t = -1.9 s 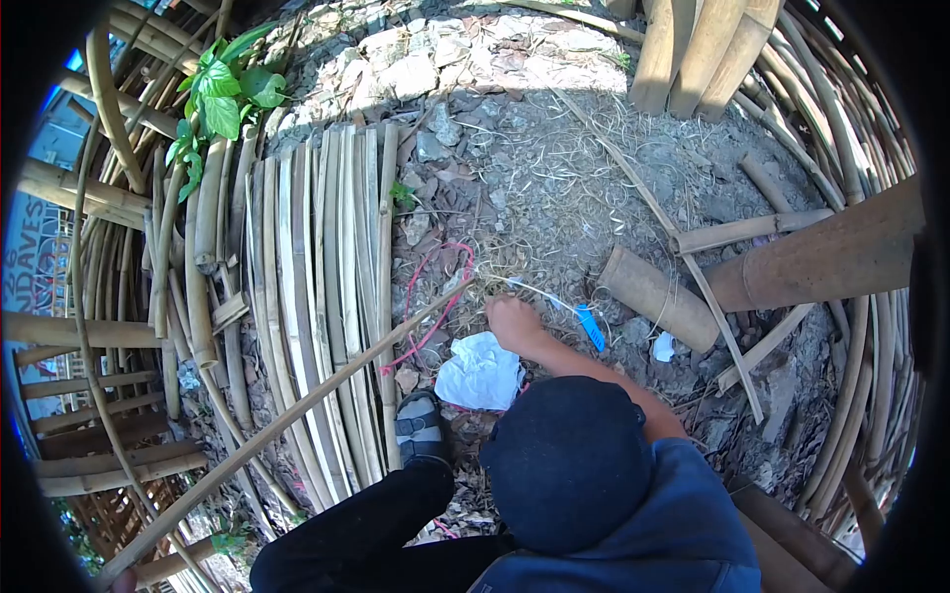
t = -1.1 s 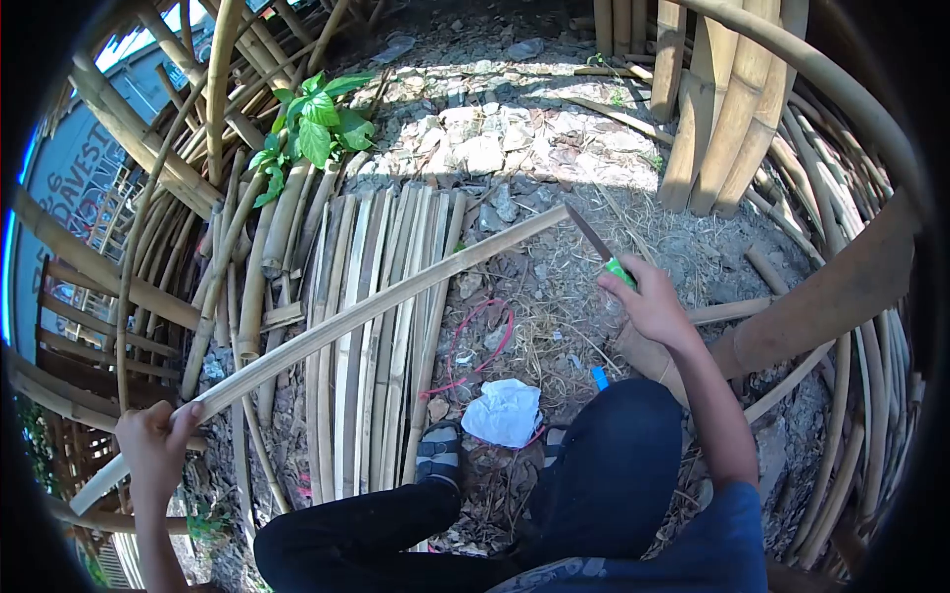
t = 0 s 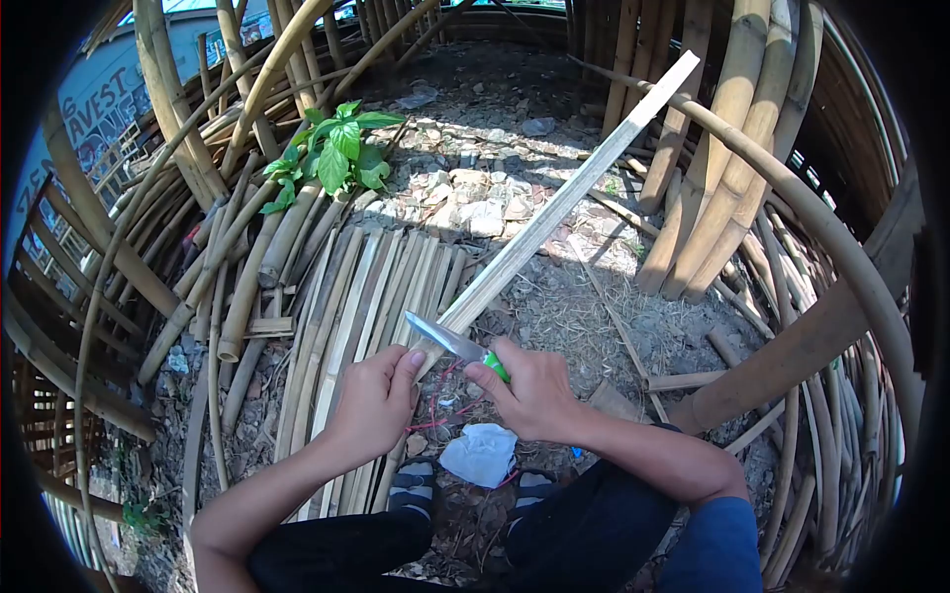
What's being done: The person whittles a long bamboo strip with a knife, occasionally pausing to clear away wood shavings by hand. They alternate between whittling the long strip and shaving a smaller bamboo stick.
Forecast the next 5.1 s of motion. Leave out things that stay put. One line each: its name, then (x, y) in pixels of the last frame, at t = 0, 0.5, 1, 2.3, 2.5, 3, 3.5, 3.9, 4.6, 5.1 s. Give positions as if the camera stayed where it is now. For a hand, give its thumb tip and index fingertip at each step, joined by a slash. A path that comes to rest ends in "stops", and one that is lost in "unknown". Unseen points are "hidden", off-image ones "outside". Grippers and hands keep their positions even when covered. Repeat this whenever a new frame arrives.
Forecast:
long flat bamboo strip: (482, 292) (477, 297) (473, 307) (491, 301) (438, 343) (454, 312) (483, 301) (498, 290) (514, 305) (511, 302)
knife with green handle: (479, 354) (479, 358) (471, 367) (515, 334) (516, 324) (527, 322) (518, 331) (554, 296) (646, 254) (579, 290)
left hand: (417, 355)/(414, 383) (406, 360)/(400, 388) (409, 358)/(403, 389) (399, 370)/(396, 405) (393, 369)/(392, 406) (398, 363)/(394, 402) (396, 369)/(396, 405) (397, 372)/(390, 411) (393, 397)/(388, 431) (393, 386)/(396, 432)
right hand: (469, 369)/(504, 373) (471, 370)/(505, 371) (457, 384)/(498, 375) (511, 345)/(546, 345) (506, 344)/(531, 347) (516, 335)/(545, 338) (515, 337)/(548, 343) (544, 302)/(574, 313) (646, 258)/(654, 286) (566, 302)/(591, 316)

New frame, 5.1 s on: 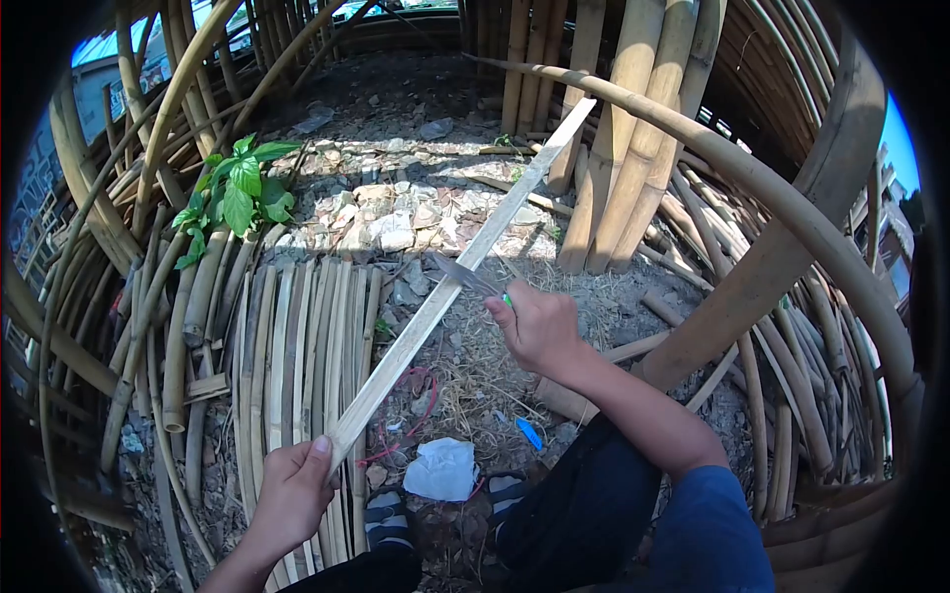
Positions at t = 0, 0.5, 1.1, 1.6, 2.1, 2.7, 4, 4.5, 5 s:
long flat bamboo strip: (425, 320) (455, 317) (416, 313) (416, 332) (411, 321) (407, 325) (416, 334) (420, 332) (438, 336)
knife with green handle: (494, 292) (560, 243) (429, 375) (409, 407) (461, 315) (434, 351) (432, 378) (500, 270) (563, 241)
left hand: (325, 434)/(342, 479) (314, 441)/(333, 487) (325, 421)/(335, 477) (345, 428)/(342, 483) (336, 432)/(330, 488) (336, 434)/(330, 485) (338, 439)/(332, 495) (336, 444)/(333, 498) (343, 453)/(337, 505)
right hand: (483, 307)/(513, 315) (565, 245)/(572, 273) (423, 388)/(459, 387) (396, 423)/(435, 415) (450, 330)/(483, 347) (429, 358)/(463, 373) (428, 385)/(461, 393) (498, 281)/(519, 306) (561, 239)/(568, 271)

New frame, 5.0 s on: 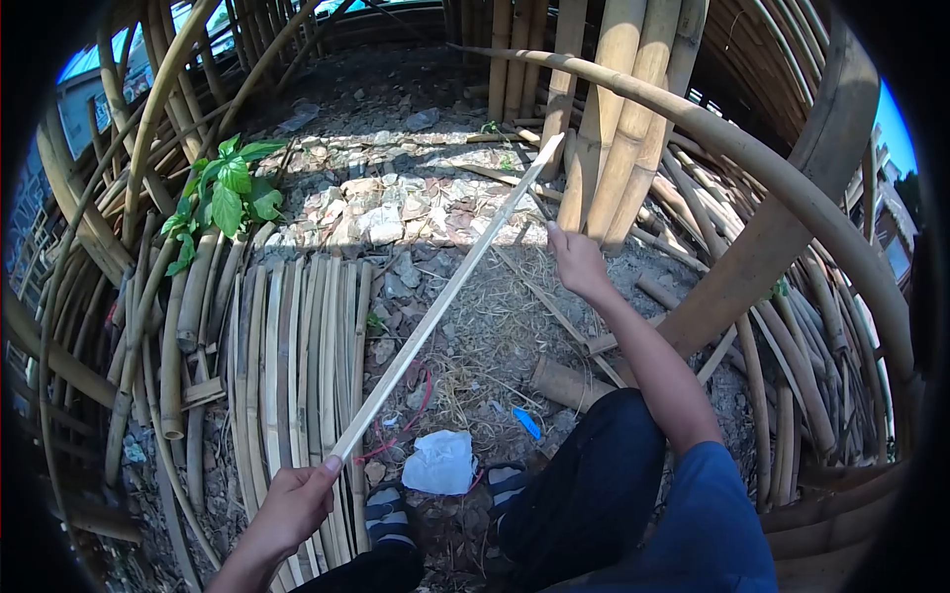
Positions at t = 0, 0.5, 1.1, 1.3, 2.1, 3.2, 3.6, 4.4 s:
long flat bamboo strip: (423, 329) (431, 317) (434, 323) (431, 325) (399, 312) (387, 350) (391, 348) (391, 342)
knife with green handle: (551, 225) (517, 237) (525, 228) (495, 269) (548, 237) (406, 389) (397, 411) (440, 334)
left hand: (332, 453)/(329, 506) (330, 451)/(326, 512) (336, 452)/(332, 511) (338, 450)/(330, 506) (319, 443)/(322, 490) (331, 444)/(336, 471) stops
right hand: (548, 223)/(557, 256) (512, 248)/(527, 275) (527, 233)/(539, 262) (502, 266)/(522, 296) (545, 240)/(561, 273) (395, 406)/(429, 409) (389, 418)/(425, 416) (435, 347)/(467, 360)

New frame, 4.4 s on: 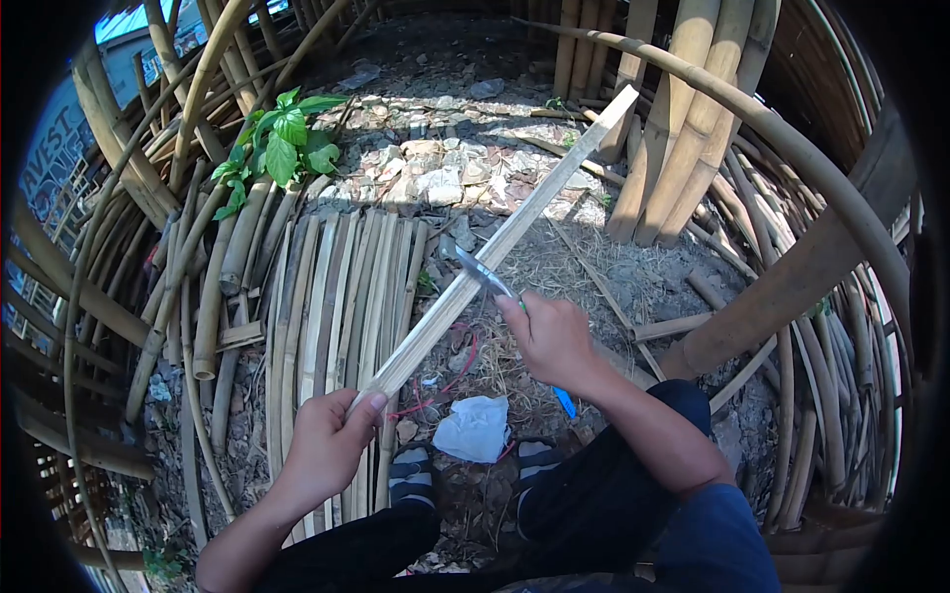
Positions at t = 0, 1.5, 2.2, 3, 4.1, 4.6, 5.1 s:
long flat bamboo strip: (459, 295) (489, 281) (486, 287) (495, 281) (437, 270) (458, 288) (456, 297)
knife with green handle: (506, 294) (562, 256) (557, 242) (581, 241) (672, 227) (656, 297) (632, 341)
left hand: (381, 396)/(381, 428) (375, 416)/(373, 449) (377, 418)/(372, 451) (374, 420)/(373, 458) (350, 389)/(348, 423) (383, 375)/(380, 407) (390, 372)/(387, 401)
right hand: (501, 305)/(529, 323) (562, 262)/(577, 287) (562, 248)/(579, 274) (579, 246)/(594, 266) (663, 238)/(654, 243) (660, 285)/(639, 285) (644, 321)/(637, 324)

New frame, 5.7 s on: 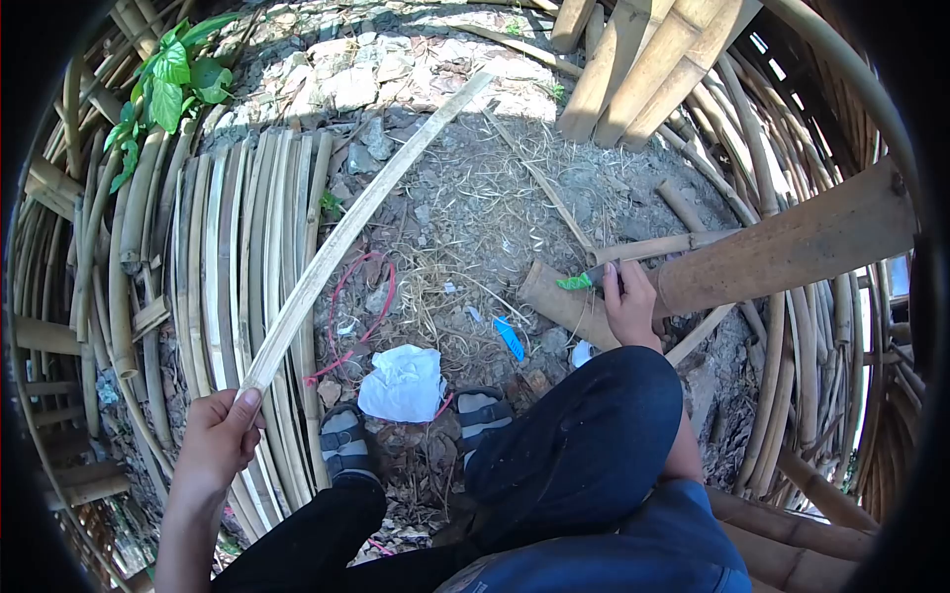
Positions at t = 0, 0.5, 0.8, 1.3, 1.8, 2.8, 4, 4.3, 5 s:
long flat bamboo strip: (329, 254) (330, 257) (332, 258) (328, 254) (332, 255) (265, 283) (303, 305) (303, 305) (273, 301)
knife with green handle: (595, 277) (597, 281) (613, 274) (606, 293) (633, 285) (497, 199) (293, 377) (303, 376) (309, 318)
right hand: (610, 267)/(614, 269) (631, 273)/(631, 284) (633, 269)/(633, 278) (618, 287)/(622, 298) (626, 287)/(629, 300) (509, 103)/(422, 164) (290, 403)/(343, 395) (301, 399)/(348, 389) (309, 341)/(365, 332)

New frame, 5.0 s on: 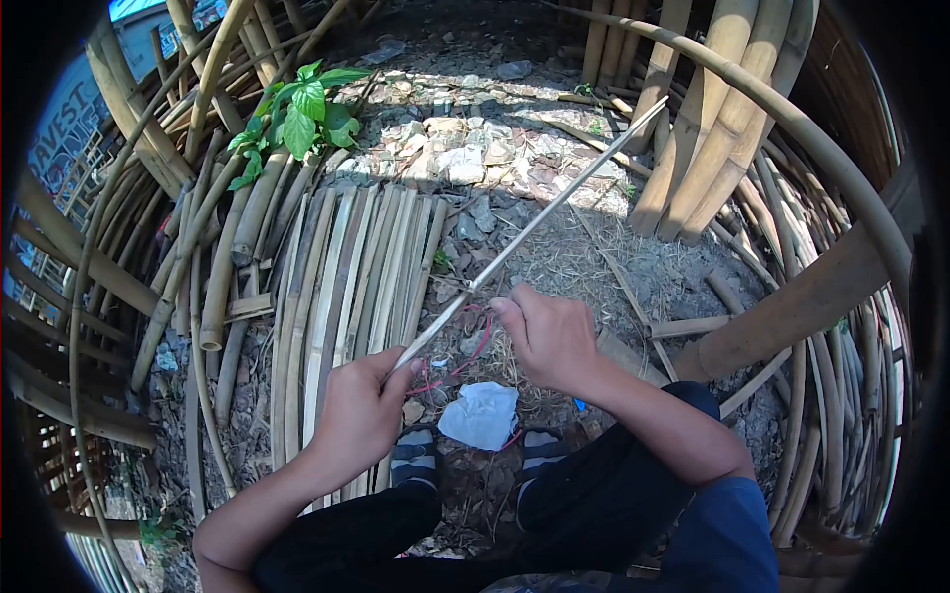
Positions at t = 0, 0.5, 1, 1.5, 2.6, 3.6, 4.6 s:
long flat bamboo strip: (478, 283) (481, 290) (466, 289) (493, 281) (498, 275) (501, 268) (503, 277)
knife with green handle: (491, 301) (484, 315) (562, 232) (518, 285) (584, 227) (606, 212) (603, 227)
left hand: (415, 365)/(411, 370) (414, 374)/(412, 379) (399, 376)/(398, 387) (398, 386)/(391, 405) (385, 399)/(374, 415) (378, 403)/(372, 394) (378, 413)/(372, 399)
right hand: (493, 311)/(520, 318) (483, 327)/(514, 327) (558, 247)/(579, 263) (515, 300)/(541, 307) (591, 225)/(608, 244) (621, 215)/(628, 246) (605, 225)/(624, 246)

